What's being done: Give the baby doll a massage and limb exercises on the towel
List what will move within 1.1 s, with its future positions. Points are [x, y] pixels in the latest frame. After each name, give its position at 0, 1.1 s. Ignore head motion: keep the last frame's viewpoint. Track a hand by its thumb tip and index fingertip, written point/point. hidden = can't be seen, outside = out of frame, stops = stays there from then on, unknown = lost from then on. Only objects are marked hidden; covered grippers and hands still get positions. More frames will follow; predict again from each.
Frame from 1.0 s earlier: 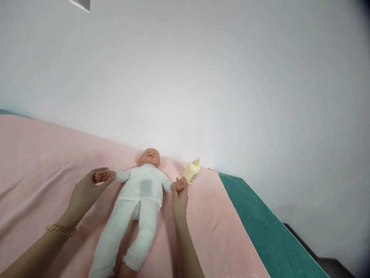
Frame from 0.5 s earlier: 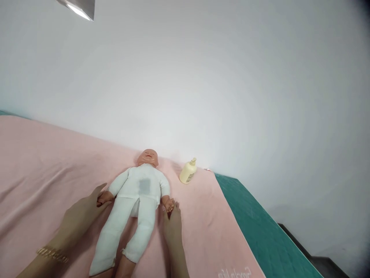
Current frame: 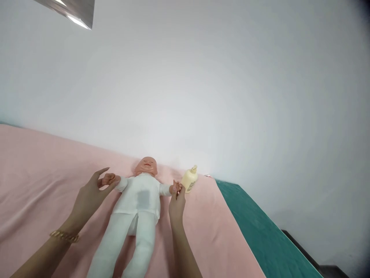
left hand: [117, 180]/[108, 170] [132, 158]/[126, 158]
right hand: [175, 185]/[175, 182] [162, 167]/[165, 166]

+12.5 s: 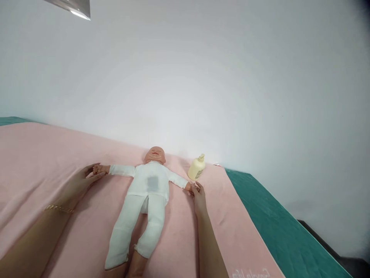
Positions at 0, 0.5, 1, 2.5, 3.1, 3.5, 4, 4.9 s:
right hand: [192, 183]/[195, 182] [192, 183]/[193, 181] [190, 184]/[192, 179] [190, 184]/[191, 181] [189, 184]/[192, 183] [189, 185]/[192, 183] [190, 184]/[192, 182] [167, 188]/[166, 178]

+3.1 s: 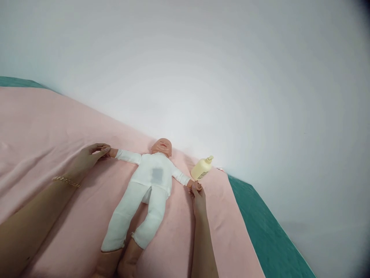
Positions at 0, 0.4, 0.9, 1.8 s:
left hand: [111, 148]/[111, 149] [111, 148]/[111, 149] [114, 150]/[111, 145] [144, 175]/[148, 172]
right hand: [193, 184]/[195, 182] [192, 184]/[194, 183] [193, 184]/[195, 182] [171, 184]/[172, 173]

